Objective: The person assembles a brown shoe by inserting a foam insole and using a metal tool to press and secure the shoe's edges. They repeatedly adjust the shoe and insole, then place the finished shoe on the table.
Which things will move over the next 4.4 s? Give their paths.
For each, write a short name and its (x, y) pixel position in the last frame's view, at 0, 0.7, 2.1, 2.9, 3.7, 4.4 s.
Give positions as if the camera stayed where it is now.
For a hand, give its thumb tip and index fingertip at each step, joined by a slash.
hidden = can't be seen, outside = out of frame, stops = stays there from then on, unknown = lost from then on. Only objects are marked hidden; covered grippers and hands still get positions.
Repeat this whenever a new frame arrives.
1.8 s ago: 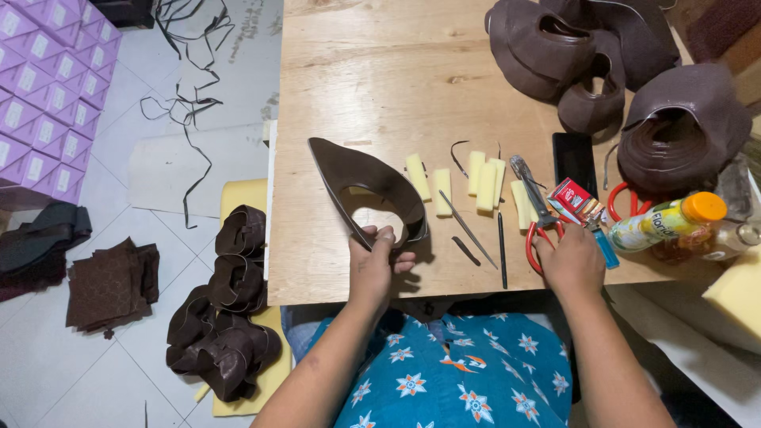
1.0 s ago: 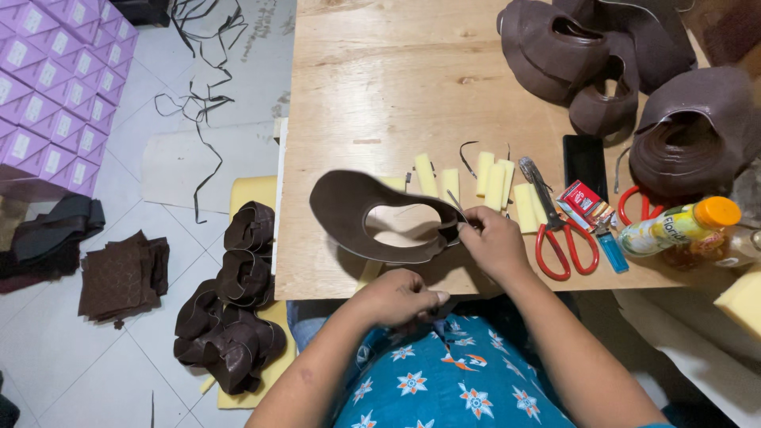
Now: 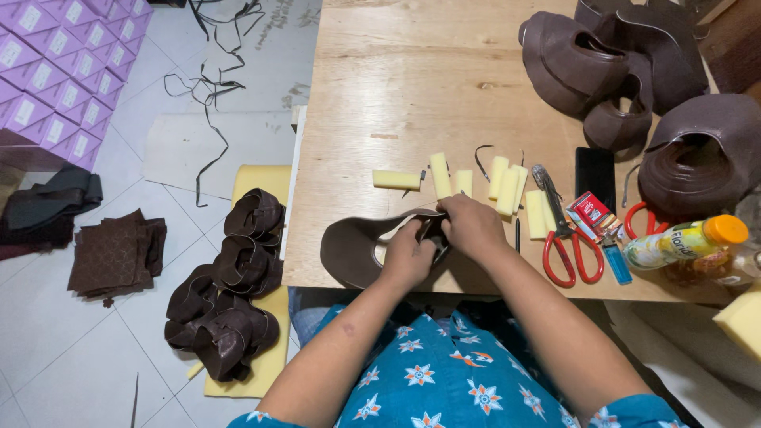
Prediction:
yellow foam strip: (441, 176) (441, 176) (441, 172) (422, 209) (418, 203) hidden
left hand: (427, 241)/(427, 229) (425, 227)/(419, 215) (422, 227)/(412, 223) (424, 223)/(414, 213) (419, 218)/(417, 215) (424, 223)/(418, 226)
right hand: (443, 221)/(441, 210) (449, 218)/(453, 199) (438, 195)/(442, 187) (437, 218)/(442, 214) (423, 207)/(427, 195) (428, 205)/(432, 193)

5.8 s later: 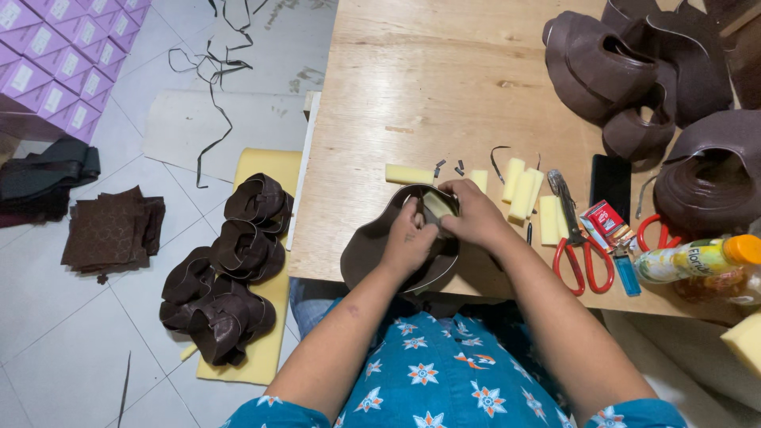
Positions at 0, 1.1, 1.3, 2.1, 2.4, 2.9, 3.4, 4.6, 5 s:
brown leather shoe upper: (392, 241) (391, 246) (391, 246) (390, 247) (391, 245) (397, 245) (391, 246) (421, 267) (425, 267)
left hand: (433, 227)/(425, 198) (434, 226)/(432, 217) (435, 226)/(433, 221) (433, 226)/(436, 221) (435, 227)/(432, 213) (443, 241)/(449, 224) (436, 231)/(429, 212) (404, 220)/(395, 196) (418, 216)/(429, 204)
right hand: (445, 218)/(445, 190) (438, 212)/(440, 195) (437, 210)/(442, 188) (444, 221)/(455, 202) (446, 216)/(453, 201) (456, 229)/(454, 217) (445, 221)/(448, 200) (445, 209)/(436, 200) (445, 218)/(438, 210)

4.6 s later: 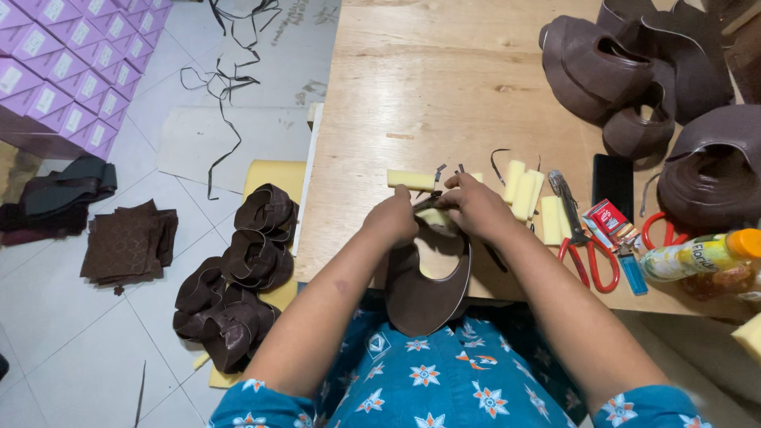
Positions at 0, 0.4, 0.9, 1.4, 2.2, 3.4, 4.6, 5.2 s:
brown leather shoe upper: (427, 271) (430, 271) (437, 268) (438, 270) (439, 270) (443, 269) (449, 268) (449, 270)
left hand: (408, 225)/(399, 202) (422, 221)/(433, 209) (432, 219)/(426, 220) (426, 206)/(425, 205) (425, 210)/(424, 207) (423, 228)/(421, 189) (426, 220)/(423, 200) (421, 225)/(432, 200)
right hand: (449, 213)/(440, 204) (449, 222)/(442, 215) (444, 245)/(440, 224) (441, 244)/(441, 234) (444, 239)/(439, 227) (439, 221)/(440, 208) stops

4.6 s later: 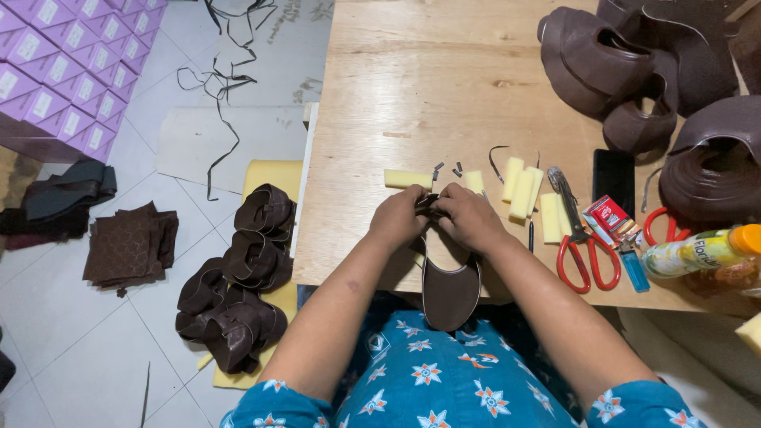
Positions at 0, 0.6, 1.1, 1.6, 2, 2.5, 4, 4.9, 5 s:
left hand: (425, 218)/(422, 197) (420, 223)/(431, 198) (424, 223)/(427, 209) (427, 210)/(427, 191) (424, 207)/(424, 199) (415, 216)/(420, 207) (429, 221)/(432, 209) (427, 223)/(437, 220) (426, 224)/(438, 220)
right hand: (438, 220)/(435, 210) (439, 220)/(437, 210) (439, 217)/(444, 209) (436, 211)/(445, 195) (435, 208)/(436, 200) (453, 222)/(453, 205) (445, 222)/(442, 209) (450, 232)/(447, 220) (456, 225)/(456, 205)

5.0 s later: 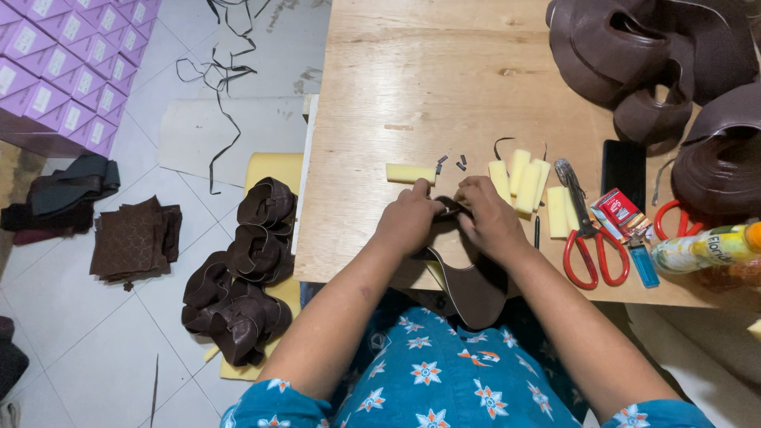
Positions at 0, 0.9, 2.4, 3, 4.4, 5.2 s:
brown leather shoe upper: (466, 264) (466, 266) (460, 258) (444, 252) (447, 255) (450, 257)
left hand: (429, 218)/(441, 213) (435, 219)/(448, 215) (427, 203)/(416, 176) (413, 194)/(419, 188) (432, 217)/(444, 203) (431, 214)/(438, 196)
right hand: (460, 218)/(460, 198) (459, 220)/(458, 192) (455, 200)/(459, 195) (447, 207)/(443, 191) (450, 213)/(441, 196) (447, 216)/(436, 200)

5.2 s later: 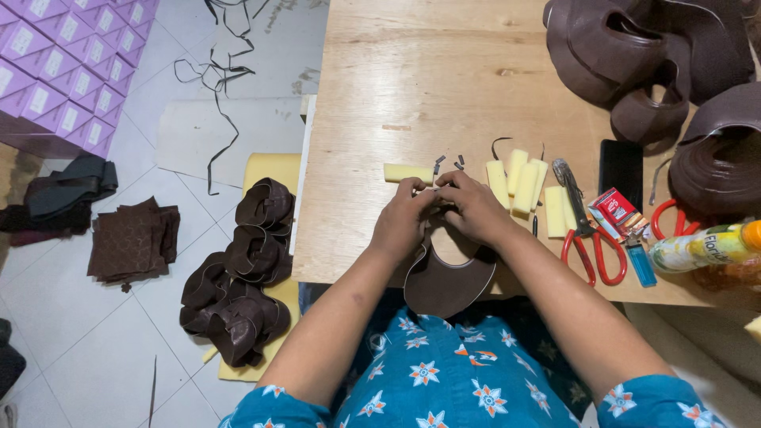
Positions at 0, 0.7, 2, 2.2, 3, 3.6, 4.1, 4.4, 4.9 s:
brown leather shoe upper: (448, 257) (452, 253) (444, 259) (433, 226) (391, 215) (398, 214) stops
yellow foam strip: hidden hidden hidden (456, 185) (444, 207) (453, 210) (457, 213) stops
thin metal tool: hidden hidden hidden hidden (514, 238) (504, 220) (525, 195) (492, 203) (495, 216)
left hand: (429, 214)/(436, 196) (422, 204)/(422, 185) (424, 214)/(427, 204) (446, 203)/(445, 193) (439, 201)/(432, 197) (455, 207)/(440, 195) (462, 213)/(442, 197) (462, 216)/(441, 201) (464, 215)/(443, 207)
right hand: (445, 216)/(434, 200) (438, 211)/(435, 200) (446, 219)/(440, 198) (452, 200)/(457, 179) (521, 216)/(521, 204) (508, 243)/(521, 232) (512, 201)/(516, 196) (475, 206)/(476, 199) (479, 216)/(478, 208)

